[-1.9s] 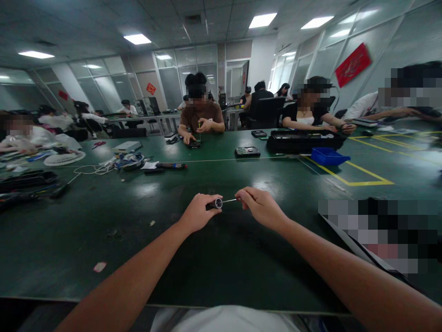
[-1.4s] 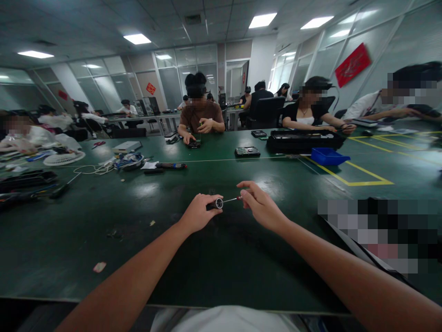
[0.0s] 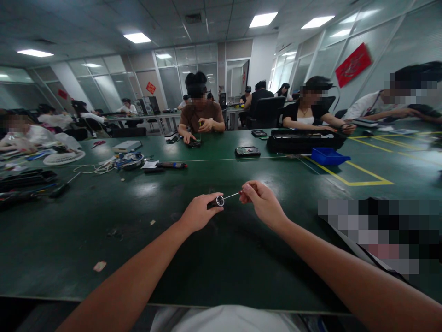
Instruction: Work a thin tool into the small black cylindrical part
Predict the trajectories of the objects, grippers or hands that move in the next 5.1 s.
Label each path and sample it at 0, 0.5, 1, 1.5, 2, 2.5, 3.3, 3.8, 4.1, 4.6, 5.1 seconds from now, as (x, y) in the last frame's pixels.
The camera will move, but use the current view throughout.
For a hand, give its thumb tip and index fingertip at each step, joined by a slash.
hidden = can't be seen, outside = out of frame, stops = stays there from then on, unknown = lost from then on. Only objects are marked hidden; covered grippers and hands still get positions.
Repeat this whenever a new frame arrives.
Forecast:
black cylindrical part with silver rim: (215, 202) (216, 203) (215, 202) (215, 202) (215, 202) (215, 203) (217, 206) (215, 203) (212, 196) (221, 212) (225, 217)
small round end cap: (220, 201) (221, 202) (219, 200) (219, 201) (219, 201) (220, 202) (222, 205) (224, 210) (226, 214) (228, 215) hidden
left hand: (222, 208)/(224, 195) (221, 209)/(224, 196) (221, 208)/(223, 196) (221, 208)/(224, 196) (220, 208)/(223, 196) (221, 208)/(224, 196) (222, 212)/(225, 199) (220, 209)/(222, 197) (218, 201)/(219, 189) (227, 214)/(230, 210) (230, 218)/(235, 214)

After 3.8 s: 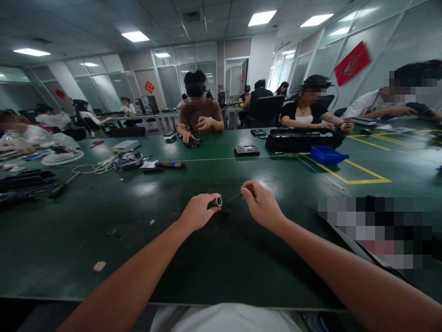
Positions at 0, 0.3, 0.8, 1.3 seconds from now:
black cylindrical part with silver rim: (215, 202) (212, 195) (220, 211) (225, 216)
left hand: (219, 208)/(222, 196) (217, 200)/(218, 188) (227, 213)/(230, 209) (229, 217)/(235, 213)

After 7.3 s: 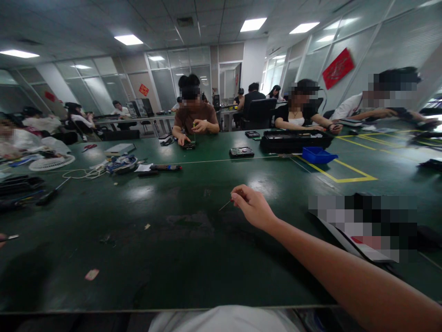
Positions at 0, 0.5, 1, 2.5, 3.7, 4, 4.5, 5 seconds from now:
thin red-handled screwdriver: (229, 202) (229, 202) (235, 191) (230, 197) stops
right hand: (234, 195)/(232, 197) (234, 195)/(231, 197) (239, 187)/(237, 188) (235, 196)/(231, 195) (236, 193)/(231, 191) (237, 192)/(232, 189) (236, 189)/(232, 190) (235, 194)/(235, 189)

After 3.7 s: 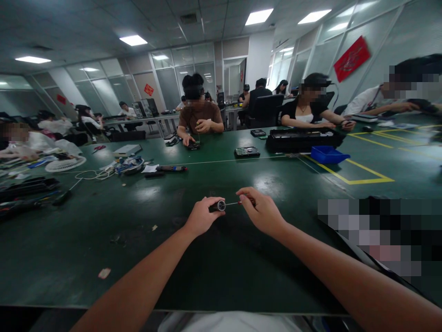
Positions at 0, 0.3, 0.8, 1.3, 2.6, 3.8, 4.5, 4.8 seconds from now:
right hand: (242, 197)/(237, 195) (243, 196)/(238, 193) (242, 193)/(238, 193) (241, 198)/(241, 193) (245, 195)/(241, 192) (246, 187)/(244, 190) stops

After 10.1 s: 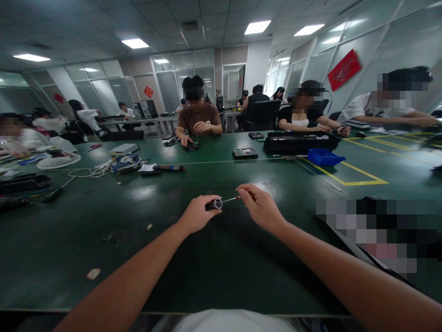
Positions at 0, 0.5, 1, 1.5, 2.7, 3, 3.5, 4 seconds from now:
small round end cap: (218, 204) (218, 203) (217, 203) (217, 201) (218, 204) (219, 206) (223, 212) (223, 212)

